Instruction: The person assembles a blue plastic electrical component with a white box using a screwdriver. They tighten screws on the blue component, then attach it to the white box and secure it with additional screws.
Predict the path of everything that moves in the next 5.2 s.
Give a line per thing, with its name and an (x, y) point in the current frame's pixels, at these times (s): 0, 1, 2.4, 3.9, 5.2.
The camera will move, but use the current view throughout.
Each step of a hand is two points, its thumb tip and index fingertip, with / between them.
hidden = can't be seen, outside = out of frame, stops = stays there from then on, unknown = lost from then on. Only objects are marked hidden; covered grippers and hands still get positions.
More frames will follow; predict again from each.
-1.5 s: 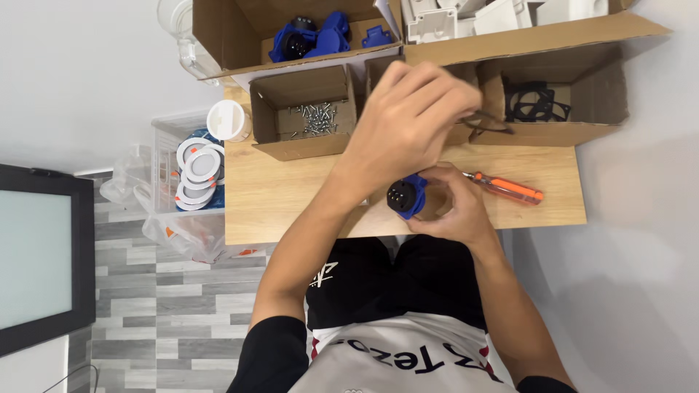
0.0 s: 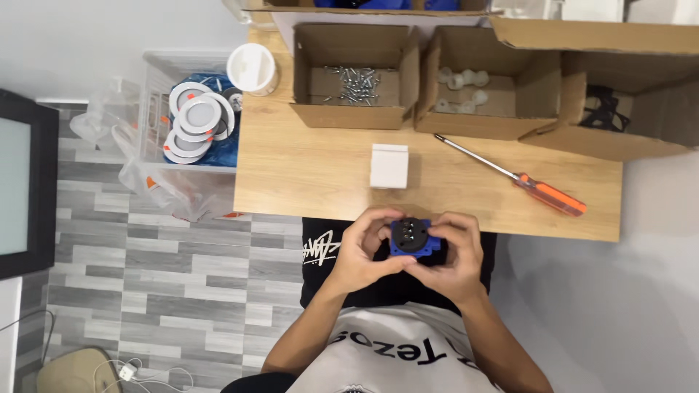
blue socket with hinged lid and black back: (413, 237) (375, 204) (393, 190) (396, 193) (399, 191)
orange-handled screwdriver: (518, 178) (493, 228) (434, 271) (438, 271) (441, 269)
left hand: (417, 265)/(403, 213) (354, 203)/(379, 175) (376, 187)/(394, 174) (388, 196)/(398, 184) (392, 195)/(403, 182)
right hand: (398, 252)/(432, 231) (501, 243)/(492, 226) (435, 289)/(432, 253) (434, 288)/(435, 256) (434, 283)/(439, 261)

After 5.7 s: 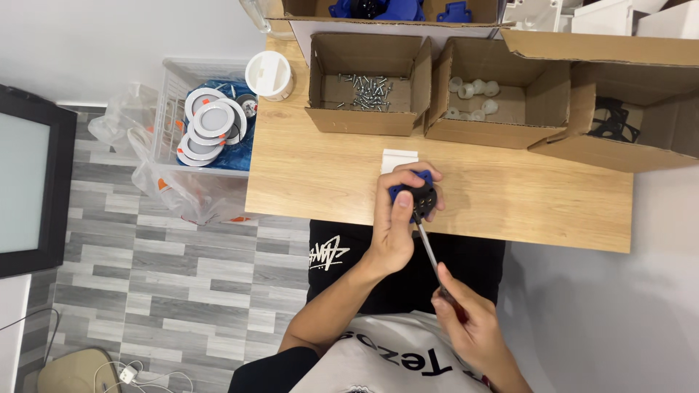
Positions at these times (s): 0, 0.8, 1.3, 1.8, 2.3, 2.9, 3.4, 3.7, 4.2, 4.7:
blue socket with hinged lid and black back: (415, 195) (372, 183) (386, 197) (405, 199) (427, 215) (425, 226) (433, 231) (431, 236) (436, 238) (439, 240)
orange-handled screwdriver: (440, 278) (479, 269) (516, 217) (498, 201) stops
left hand: (404, 197)/(419, 186) (349, 188)/(373, 165) (392, 226)/(385, 177) (394, 217)/(394, 186) (401, 209)/(422, 186) (401, 212)/(432, 196) (404, 218)/(435, 204) (410, 223)/(442, 209) (415, 224)/(447, 215) (416, 229)/(446, 219)
right hand: (437, 303)/(442, 266) (482, 282)/(474, 260) (514, 219)/(517, 209) (506, 214)/(499, 200) (436, 248)/(449, 225) (414, 245)/(424, 214) (436, 252)/(452, 210) (471, 216)/(469, 201) (485, 197)/(480, 199) (481, 205)/(477, 208)

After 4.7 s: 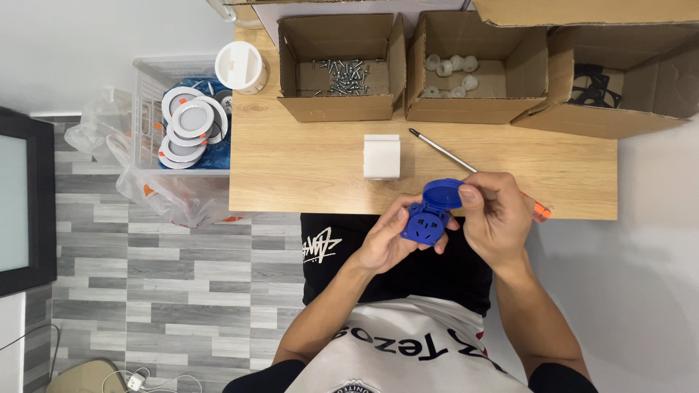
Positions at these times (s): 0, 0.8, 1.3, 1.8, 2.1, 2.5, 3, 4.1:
blue socket with hinged lid and black back: (426, 222) (423, 223) (419, 221) (413, 222) (413, 220) (407, 219) (403, 221) (413, 214)
left hand: (403, 212)/(432, 200) (401, 212)/(431, 199) (394, 213)/(423, 197) (389, 212)/(416, 194) (388, 211)/(416, 194) (381, 210)/(411, 193) (374, 209)/(404, 188) (395, 231)/(397, 191)
right hand: (466, 182)/(462, 185) (460, 190)/(460, 190) (443, 204)/(445, 193) (431, 218)/(434, 196) (429, 224)/(436, 198) (412, 237)/(427, 204) (402, 248)/(423, 212) (439, 216)/(437, 194)

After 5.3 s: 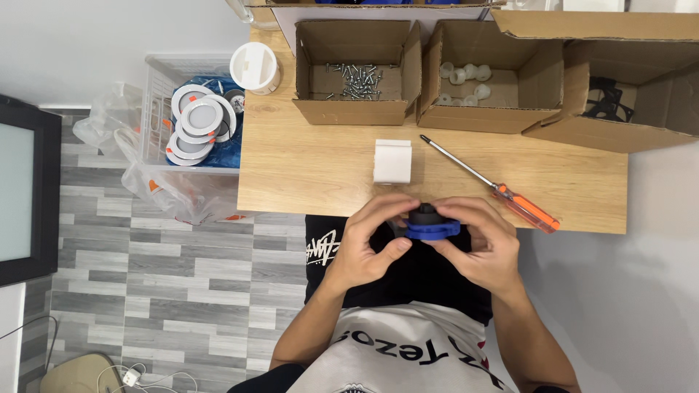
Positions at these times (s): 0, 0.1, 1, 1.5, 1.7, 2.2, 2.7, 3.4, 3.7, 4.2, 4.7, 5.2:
blue socket with hinged lid and black back: (429, 224) (427, 224) (424, 218) (424, 214) (424, 215) (419, 215) (417, 219) (415, 222) (414, 216) outside outside outside
left hand: (412, 239)/(416, 200) (414, 240)/(417, 199) (419, 240)/(412, 198) (416, 236)/(411, 206) (418, 237)/(410, 213) (420, 237)/(393, 229) (418, 235)/(397, 234) (416, 236)/(399, 232) (418, 234)/(401, 225) outside (327, 45)/(311, 38) (408, 199)/(394, 148)
right hand: (425, 236)/(441, 205) (422, 235)/(435, 212) (428, 238)/(438, 196) (431, 225)/(446, 196) (430, 222)/(442, 202) (432, 222)/(434, 211) (415, 243)/(429, 200) (412, 246)/(425, 204) (412, 252)/(431, 187) (418, 212)/(423, 176) (415, 213)/(422, 176) (415, 196)/(426, 152)

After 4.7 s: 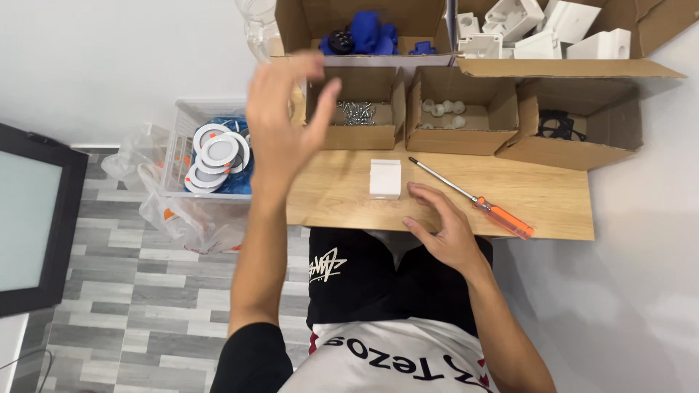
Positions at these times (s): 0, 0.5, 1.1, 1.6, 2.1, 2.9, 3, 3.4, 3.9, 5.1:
white plastic box: (384, 178) (386, 181) (407, 191) (409, 188) (414, 191) (417, 192) (419, 191) (414, 198) (442, 170) hidden
left hand: (333, 81)/(322, 76) (399, 207)/(386, 164) (414, 221)/(387, 157) (403, 208)/(399, 166) (400, 202)/(395, 163) (408, 212)/(400, 171) (407, 214)/(401, 170) (408, 217)/(399, 173) (407, 201)/(400, 173) (375, 208)/(373, 201)
right hand: (406, 220)/(410, 188) (405, 205)/(413, 169) (417, 215)/(436, 162) (419, 219)/(426, 165) (417, 214)/(424, 179) (407, 215)/(432, 167) (407, 211)/(432, 168) (421, 222)/(433, 163) (442, 198)/(454, 152) unknown

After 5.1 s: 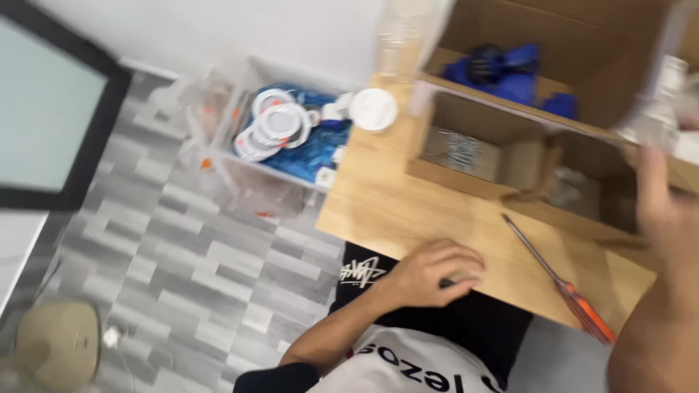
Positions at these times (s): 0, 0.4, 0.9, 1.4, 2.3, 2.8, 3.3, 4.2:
white box with blue socket attached: hidden (315, 172) (342, 182) (326, 170) (490, 270) (510, 279) (503, 274) (515, 278)
white plastic cable gland: hidden hidden hidden hidden hidden (474, 271) (481, 253) (477, 269)
left hand: (478, 281)/(479, 274) (305, 177)/(309, 172) (343, 169)/(337, 164) (332, 178)/(326, 157) (494, 298)/(493, 249) (499, 277)/(517, 260) (512, 289)/(500, 260) (502, 275)/(512, 268)

